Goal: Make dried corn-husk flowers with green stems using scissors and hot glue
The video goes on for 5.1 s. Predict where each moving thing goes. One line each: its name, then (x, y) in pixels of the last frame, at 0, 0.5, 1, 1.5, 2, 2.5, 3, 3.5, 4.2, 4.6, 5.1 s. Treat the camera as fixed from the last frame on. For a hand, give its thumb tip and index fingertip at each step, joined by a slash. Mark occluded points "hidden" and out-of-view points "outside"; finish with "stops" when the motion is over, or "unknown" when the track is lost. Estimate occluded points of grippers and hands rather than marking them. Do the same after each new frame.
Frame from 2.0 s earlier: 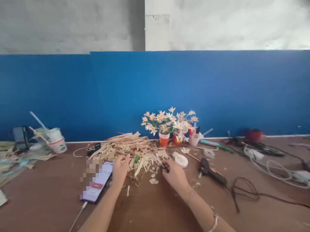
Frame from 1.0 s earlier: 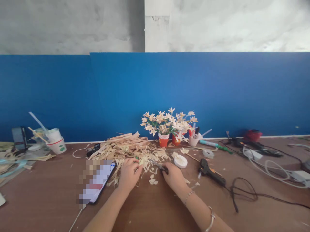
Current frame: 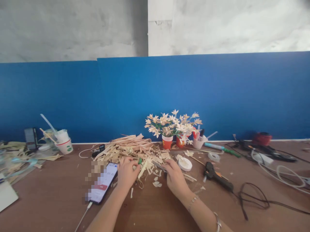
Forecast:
long pale corn-husk strip: (142, 169) (140, 161) (141, 157) (156, 170) (147, 172) (147, 175) (147, 175) (127, 161) hidden hidden hidden
small corn-husk petal piece: hidden hidden hidden hidden (160, 169) (157, 171) (157, 172) (166, 169) (157, 171) stops
left hand: (138, 165)/(137, 167) (137, 164)/(138, 166) (139, 161)/(140, 161) (157, 174)/(154, 176) (156, 173)/(154, 173) (156, 175)/(155, 179) (156, 176)/(155, 179) (136, 159)/(136, 161) (155, 176)/(157, 179) stops
right hand: (170, 173)/(161, 166) (165, 173)/(159, 169) (163, 173)/(158, 171) (159, 172)/(158, 177) (159, 171)/(161, 177) (157, 176)/(160, 180) (157, 176)/(160, 180) (165, 164)/(167, 169) (158, 171)/(156, 173) (159, 171)/(161, 178) (158, 171)/(163, 178)

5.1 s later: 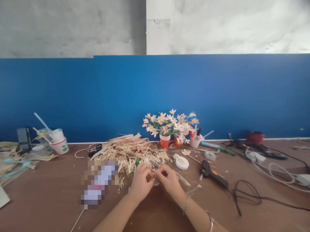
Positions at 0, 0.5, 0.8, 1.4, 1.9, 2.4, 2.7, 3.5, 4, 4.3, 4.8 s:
left hand: (154, 176)/(154, 180) (154, 169)/(156, 183) (154, 171)/(151, 178) (154, 177)/(153, 179) (154, 177)/(154, 178) (155, 180)/(157, 183) (154, 180)/(157, 182) (151, 175)/(153, 178) stops
right hand: (155, 170)/(160, 177) (162, 164)/(165, 172) (154, 178)/(155, 181) (152, 175)/(157, 178) (154, 178)/(158, 180) (155, 178)/(155, 182) (157, 172)/(154, 183) (154, 175)/(155, 176) (154, 178)/(155, 179) (154, 174)/(156, 177) (156, 177)/(155, 178)

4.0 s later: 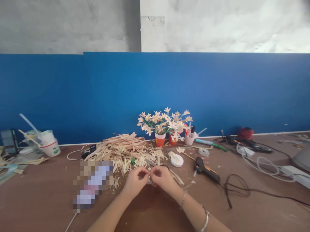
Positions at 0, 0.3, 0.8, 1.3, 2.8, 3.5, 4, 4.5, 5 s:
small corn-husk petal piece: (150, 173) (150, 173) (149, 173) (148, 172) (153, 165) (150, 169) stops
right hand: (150, 176)/(151, 177) (149, 172)/(151, 176) (152, 176)/(150, 177) (152, 175)/(147, 172) (153, 166)/(156, 164) (154, 170)/(152, 168) (154, 170)/(153, 172) (153, 172)/(151, 175) (151, 172)/(152, 177)

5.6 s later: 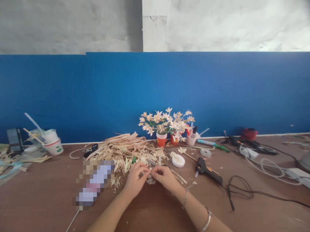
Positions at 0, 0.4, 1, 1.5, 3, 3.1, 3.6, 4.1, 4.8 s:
left hand: (149, 172)/(150, 174) (149, 172)/(150, 176) (149, 173)/(151, 175) (147, 170)/(149, 173) (152, 171)/(154, 174) (153, 172)/(155, 175) (152, 172)/(153, 173) (153, 173)/(153, 178) (139, 164)/(139, 161)
right hand: (151, 173)/(153, 177) (152, 173)/(153, 178) (151, 174)/(153, 178) (156, 173)/(156, 176) (153, 171)/(150, 172) (154, 170)/(152, 173) (157, 164)/(156, 167) (155, 166)/(154, 170) (158, 163)/(158, 167)

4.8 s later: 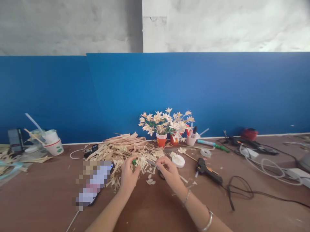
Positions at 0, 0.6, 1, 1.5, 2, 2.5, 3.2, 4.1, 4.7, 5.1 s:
black hot glue gun: (206, 170) (206, 170) (206, 170) (206, 170) (206, 170) (206, 170) (213, 159) (165, 163) stops
small corn-husk petal piece: (155, 167) (153, 169) (152, 169) (151, 169) (150, 170) (148, 168) (148, 167) (153, 172) stops
left hand: (139, 164)/(138, 161) (151, 173)/(152, 175) (151, 172)/(151, 174) (151, 170)/(150, 173) (151, 171)/(151, 173) (149, 169)/(149, 172) (148, 167)/(149, 171) (153, 173)/(152, 178) stops
right hand: (158, 163)/(158, 167) (155, 166)/(156, 171) (159, 160)/(155, 162) (200, 135)/(175, 141) (228, 143)/(227, 146) (220, 171)/(212, 162) (214, 168)/(205, 163) (154, 167)/(156, 165) stops

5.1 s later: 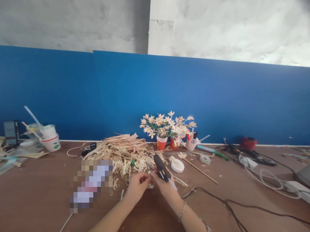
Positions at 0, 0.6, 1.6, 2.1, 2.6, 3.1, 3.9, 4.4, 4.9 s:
black hot glue gun: (162, 168) (164, 167) (156, 175) (156, 175) (156, 175) (156, 175) (157, 175) (157, 179) (202, 176)
small corn-husk petal piece: (151, 175) (150, 175) (143, 168) (143, 168) (143, 168) (143, 168) (144, 168) (143, 168) (140, 166)
left hand: (152, 177)/(153, 182) (149, 178)/(151, 180) (143, 167)/(144, 169) (143, 168)/(144, 170) (143, 168)/(144, 170) (144, 168)/(144, 170) (143, 168)/(144, 170) (142, 168)/(143, 170) (142, 167)/(142, 168)
right hand: (152, 172)/(154, 169) (154, 171)/(155, 169) (153, 177)/(156, 180) (153, 177)/(157, 180) (154, 177)/(157, 181) (155, 178)/(157, 181) (155, 177)/(158, 180) (155, 181)/(156, 181) (208, 182)/(204, 175)

